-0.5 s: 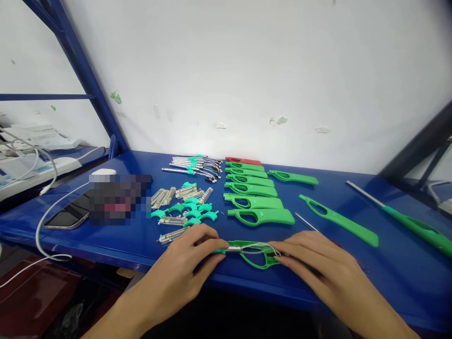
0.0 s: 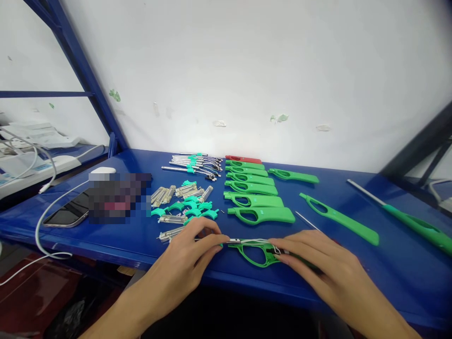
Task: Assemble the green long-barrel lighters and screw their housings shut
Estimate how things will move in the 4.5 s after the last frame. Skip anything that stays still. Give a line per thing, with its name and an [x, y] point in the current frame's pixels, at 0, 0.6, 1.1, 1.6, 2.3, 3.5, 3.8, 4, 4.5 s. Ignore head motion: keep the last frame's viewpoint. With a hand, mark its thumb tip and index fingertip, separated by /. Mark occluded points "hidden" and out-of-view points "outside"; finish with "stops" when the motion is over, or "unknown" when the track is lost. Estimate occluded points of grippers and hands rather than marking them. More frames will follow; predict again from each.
metal lighter barrel with teal collar and wires: [223, 242] [227, 241] [227, 241] [227, 241] [224, 242] [185, 237] stops
teal plastic trigger: hidden hidden hidden hidden hidden [249, 244] [258, 251] [261, 252] [265, 254]
left hand: [216, 243]/[232, 241] [215, 243]/[229, 247] [214, 241]/[232, 242] [211, 241]/[229, 246] [214, 244]/[229, 242] [229, 238]/[242, 240] [236, 245]/[253, 246] [240, 246]/[255, 248] [249, 249]/[258, 251]
right hand: [283, 256]/[270, 244] [284, 256]/[271, 246] [285, 258]/[271, 250] [283, 260]/[271, 250] [282, 259]/[279, 260] [283, 256]/[278, 257] [282, 256]/[279, 257] stops

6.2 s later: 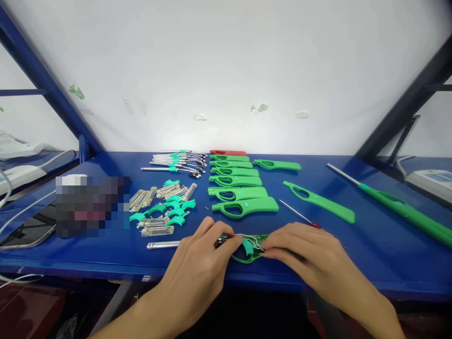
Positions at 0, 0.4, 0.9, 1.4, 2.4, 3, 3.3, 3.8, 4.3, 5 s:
metal lighter barrel with teal collar and wires: [168, 245] [168, 246] [168, 247] [168, 248] [168, 248] [189, 246] stops
clear plastic gas tank: [157, 231] [157, 231] [157, 231] [157, 231] [157, 231] [157, 231] [157, 231] [160, 226] [245, 259] [264, 245]
left hand: [220, 242]/[243, 240] [242, 253]/[247, 243] [243, 254]/[248, 242] [246, 254]/[247, 243] [244, 253]/[248, 243] [199, 218]/[206, 215] [164, 218]/[164, 219] [159, 224]/[162, 224] [220, 267]/[252, 250] [187, 214]/[188, 212]
right hand: [269, 250]/[261, 252] [266, 250]/[264, 252] [269, 248]/[264, 255] [263, 250]/[263, 251] [264, 255]/[265, 258] [273, 243]/[265, 242] [274, 241]/[266, 242] [275, 242]/[267, 244] [249, 268]/[238, 248] [265, 250]/[256, 242]

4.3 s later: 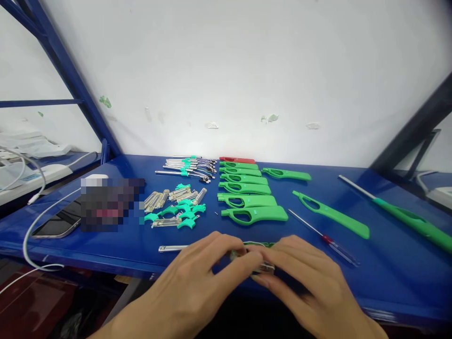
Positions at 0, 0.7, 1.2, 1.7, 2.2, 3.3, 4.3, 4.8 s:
green lighter housing bottom half: [266, 245] [266, 245] [266, 245] [266, 245] [266, 245] [266, 245] [272, 254] [268, 255]
metal lighter barrel with teal collar and wires: [177, 248] [177, 248] [177, 248] [177, 248] [177, 248] [177, 248] [182, 247] [186, 247]
clear plastic gas tank: [256, 264] [275, 252] [274, 253] [275, 252] [273, 257] [262, 266] [319, 230] [293, 248]
left hand: [231, 269]/[263, 256] [198, 217]/[199, 215] [196, 216]/[198, 220] [212, 222]/[219, 225] [240, 241]/[247, 248] [254, 260]/[218, 267] [251, 241]/[261, 236] [249, 253]/[258, 249]
right hand: [260, 274]/[249, 252] [276, 258]/[267, 248] [275, 260]/[267, 250] [274, 255]/[267, 248] [273, 262]/[265, 250] [291, 269]/[247, 264] [314, 235]/[308, 241] [277, 244]/[278, 250]

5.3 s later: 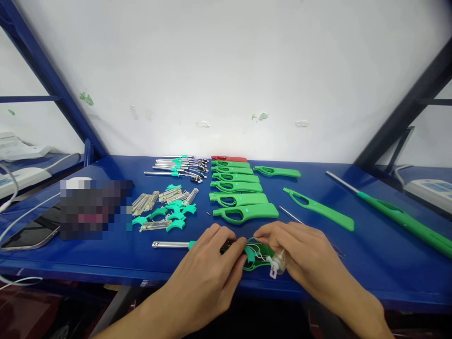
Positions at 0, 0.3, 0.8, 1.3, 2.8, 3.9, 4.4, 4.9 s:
metal lighter barrel with teal collar and wires: [182, 245] [183, 245] [180, 256] stops
clear plastic gas tank: [278, 262] [282, 261] [283, 235] [277, 240] stops
left hand: [243, 253]/[249, 250] [249, 242]/[250, 247] [242, 240]/[254, 238] [248, 242]/[254, 244] [244, 241]/[253, 243] [243, 242]/[254, 244] [255, 245]/[257, 243] [250, 244]/[257, 245]
right hand: [272, 241]/[261, 247] [275, 240]/[277, 255] [277, 240]/[278, 238] [273, 240]/[273, 246] stops

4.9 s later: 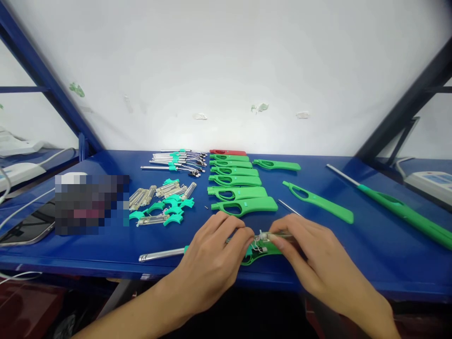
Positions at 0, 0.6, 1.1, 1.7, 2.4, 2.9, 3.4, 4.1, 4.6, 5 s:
green lighter housing top half: [319, 202] [319, 202] [319, 202] [319, 202] [319, 202] [319, 202] [326, 198] [257, 245] stops
metal lighter barrel with teal collar and wires: [177, 251] [178, 251] [177, 252] [183, 242] [183, 242] [183, 242] [183, 242] [150, 245] stops
left hand: [248, 238]/[255, 239] [238, 243]/[256, 242] [255, 258]/[253, 237] [249, 255]/[252, 237] [247, 255]/[259, 246] [248, 256]/[258, 246] [247, 252]/[256, 239] [219, 241]/[235, 229] [205, 243]/[230, 240] [203, 243]/[232, 240]
right hand: [273, 238]/[272, 242] [270, 239]/[270, 244] [273, 231]/[267, 234] [270, 239]/[263, 237] [271, 237]/[262, 238] [342, 201]/[337, 194] [341, 205]/[337, 197] [291, 254]/[269, 238] [288, 255]/[265, 237] [292, 255]/[269, 238]

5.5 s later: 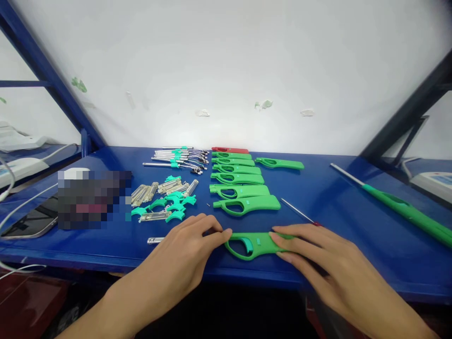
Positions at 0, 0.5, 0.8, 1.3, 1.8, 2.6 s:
metal lighter barrel with teal collar and wires: [157, 240] [197, 239] [152, 240] [160, 232] [167, 228] [200, 235]
teal plastic trigger: [248, 245] [248, 245] [249, 247] [259, 248] [258, 247] hidden
left hand: [203, 242]/[238, 239] [196, 245]/[213, 230] [205, 244]/[215, 244] [216, 242]/[234, 237] [214, 237]/[237, 228] [211, 241]/[228, 233]
right hand: [287, 253]/[268, 240] [279, 254]/[271, 248] [280, 256]/[269, 242] [284, 263]/[266, 232] [284, 262]/[265, 233] [289, 247]/[275, 242]

